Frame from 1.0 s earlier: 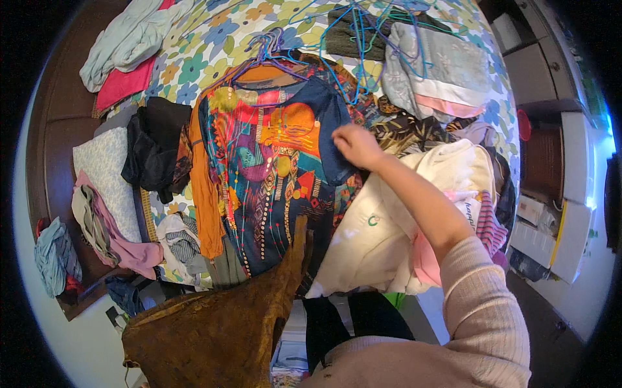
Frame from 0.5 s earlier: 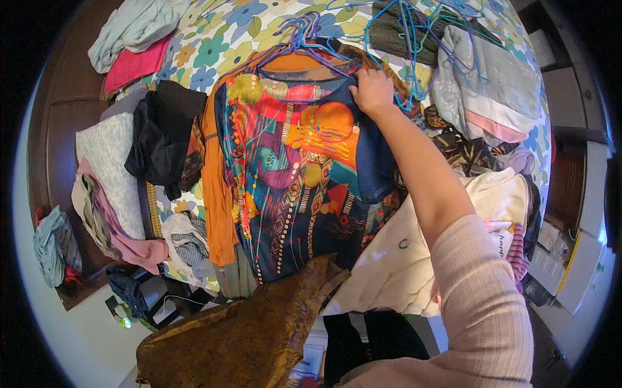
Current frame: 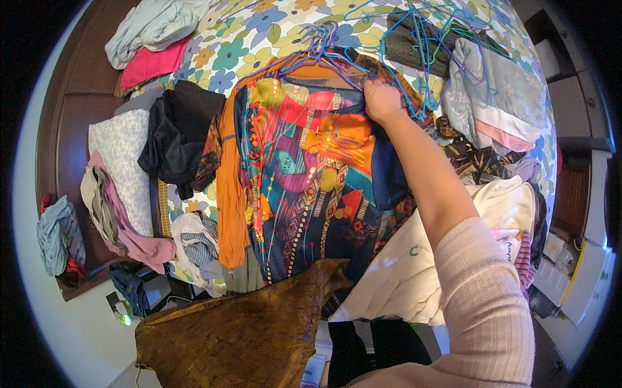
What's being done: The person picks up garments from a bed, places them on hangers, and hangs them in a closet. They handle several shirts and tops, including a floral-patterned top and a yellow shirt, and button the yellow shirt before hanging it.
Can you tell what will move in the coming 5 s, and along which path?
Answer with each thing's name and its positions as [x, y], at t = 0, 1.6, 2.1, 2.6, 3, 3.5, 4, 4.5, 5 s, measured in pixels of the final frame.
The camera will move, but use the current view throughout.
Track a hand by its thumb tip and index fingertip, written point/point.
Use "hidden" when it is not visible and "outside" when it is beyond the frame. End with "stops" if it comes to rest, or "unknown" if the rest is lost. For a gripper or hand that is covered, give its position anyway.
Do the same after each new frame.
mustard-brown top on white hanger: [238, 335] outside outside hidden hidden outside outside [303, 373] [284, 370]
navy patterned top on purple hanger: [313, 175] outside outside outside outside outside outside [231, 367] [221, 373]
pink multicolor print top on blue hanger: [391, 221] [391, 221] [391, 221] [391, 221] [391, 221] [391, 221] [391, 221] [335, 186] [331, 183]
right hand: [370, 97]/[370, 89] outside outside outside [355, 312]/[355, 309] [386, 254]/[386, 251] [398, 166]/[397, 160] [381, 86]/[379, 75] [378, 66]/[383, 62]

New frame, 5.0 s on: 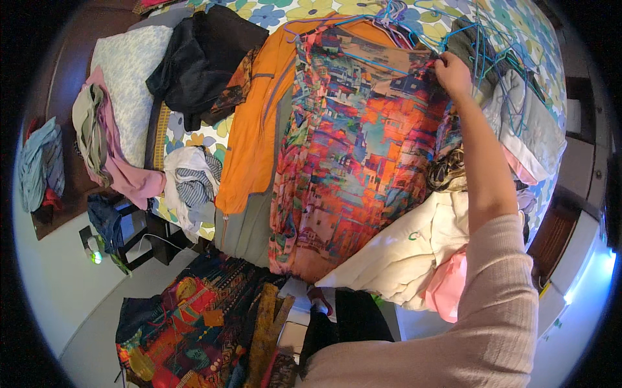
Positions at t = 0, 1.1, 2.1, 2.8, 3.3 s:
mustard-brown top on white hanger: [264, 330] outside outside outside outside
navy patterned top on purple hanger: [194, 325] outside outside outside outside
pink multicolor print top on blue hanger: [355, 150] outside outside outside [195, 382]

